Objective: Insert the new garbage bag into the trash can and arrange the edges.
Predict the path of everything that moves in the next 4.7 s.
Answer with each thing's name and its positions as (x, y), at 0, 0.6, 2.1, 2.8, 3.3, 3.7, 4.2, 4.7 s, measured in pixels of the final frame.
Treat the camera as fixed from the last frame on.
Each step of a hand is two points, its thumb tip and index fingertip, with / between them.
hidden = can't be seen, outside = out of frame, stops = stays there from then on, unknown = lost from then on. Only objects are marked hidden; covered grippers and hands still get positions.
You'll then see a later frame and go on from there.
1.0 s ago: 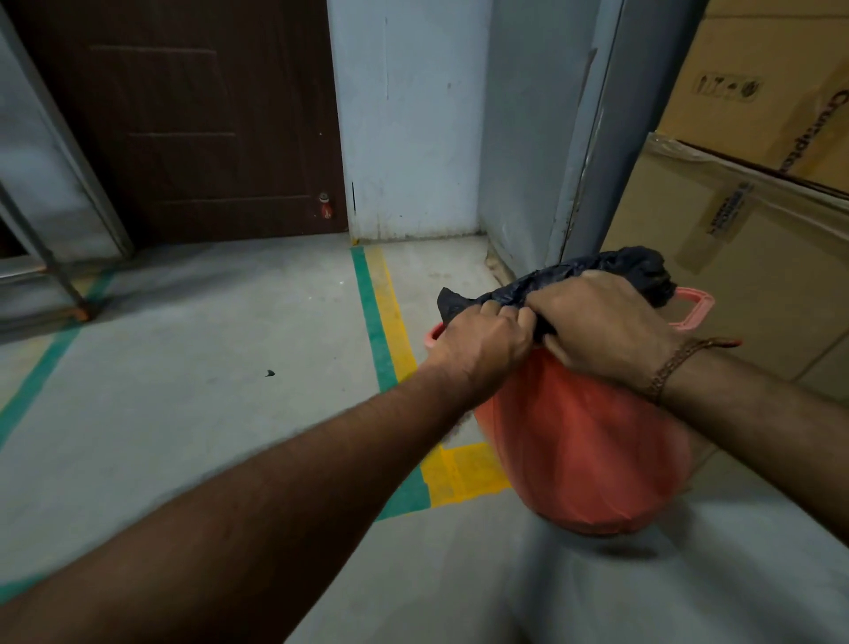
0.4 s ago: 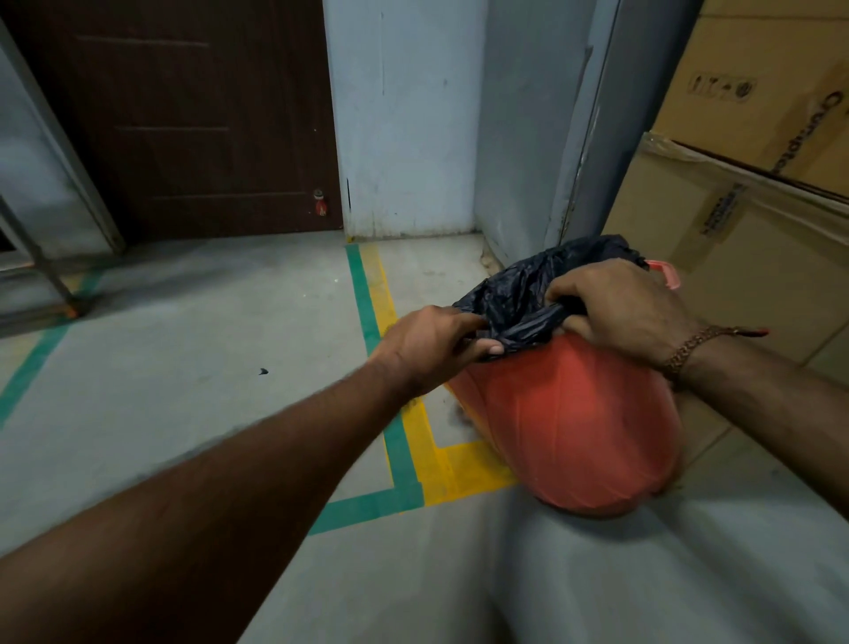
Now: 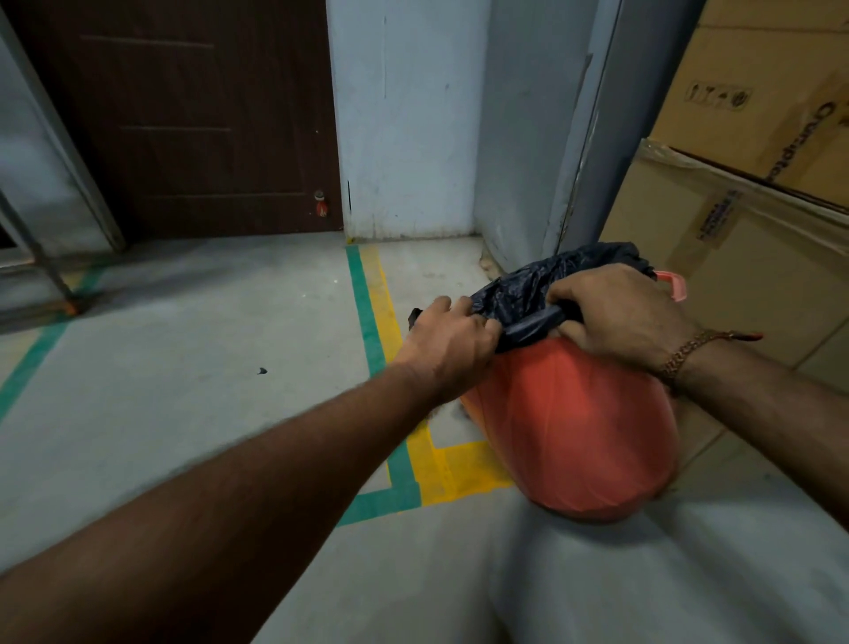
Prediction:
red plastic trash can: (568, 398) (566, 398) (534, 386) (533, 375) (536, 371) (524, 369) (538, 369) (540, 366)
black garbage bag: (531, 292) (524, 292) (507, 281) (500, 276) (512, 279) (509, 278) (519, 278) (523, 279)
left hand: (481, 350)/(473, 343) (493, 363)/(464, 345) (472, 316)/(455, 306) (501, 328)/(494, 297) (475, 327)/(474, 321) (466, 330)/(477, 321) (510, 340)/(512, 303) (474, 337)/(491, 324)
right hand: (545, 333)/(549, 315) (527, 339)/(525, 326) (539, 306)/(538, 290) (524, 303)/(514, 297) (535, 315)/(531, 292) (531, 307)/(539, 322) (559, 300)/(563, 292) (578, 301)/(579, 288)

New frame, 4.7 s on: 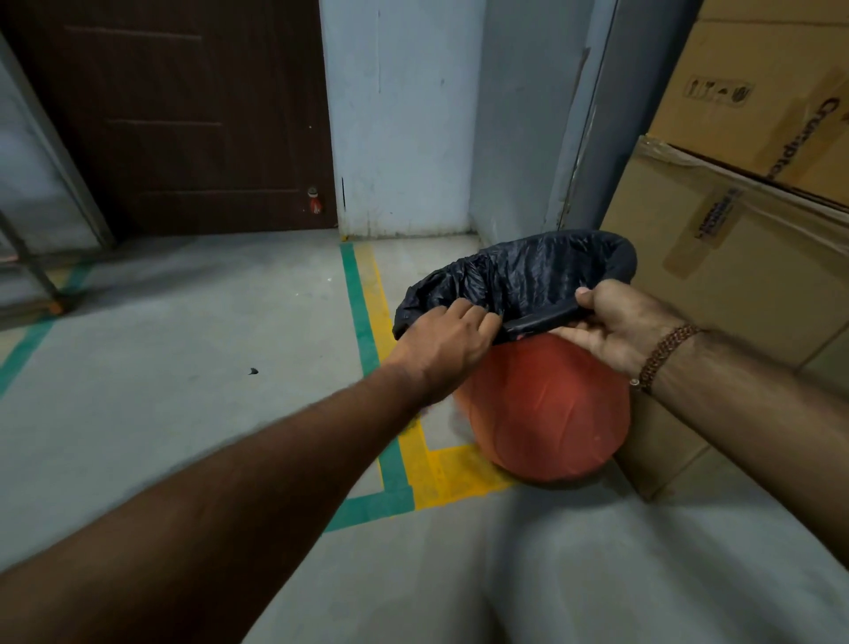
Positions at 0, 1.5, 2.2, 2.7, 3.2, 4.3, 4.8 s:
red plastic trash can: (535, 369) (541, 371) (517, 382) (526, 391) (524, 402) (510, 399) (520, 384)
black garbage bag: (517, 279) (533, 287) (516, 301) (528, 341) (535, 350) (514, 347) (528, 341)
left hand: (467, 339)/(484, 326) (450, 343)/(467, 303) (452, 362)/(441, 358) (419, 316)/(388, 337) (421, 317)/(436, 323) (415, 297)/(412, 306) (426, 291)/(416, 298)
right hand: (574, 302)/(576, 289) (563, 320)/(551, 313) (598, 326)/(585, 316) (610, 392)/(599, 376) (609, 417)/(594, 402) (635, 374)/(632, 373) (643, 382)/(638, 372)

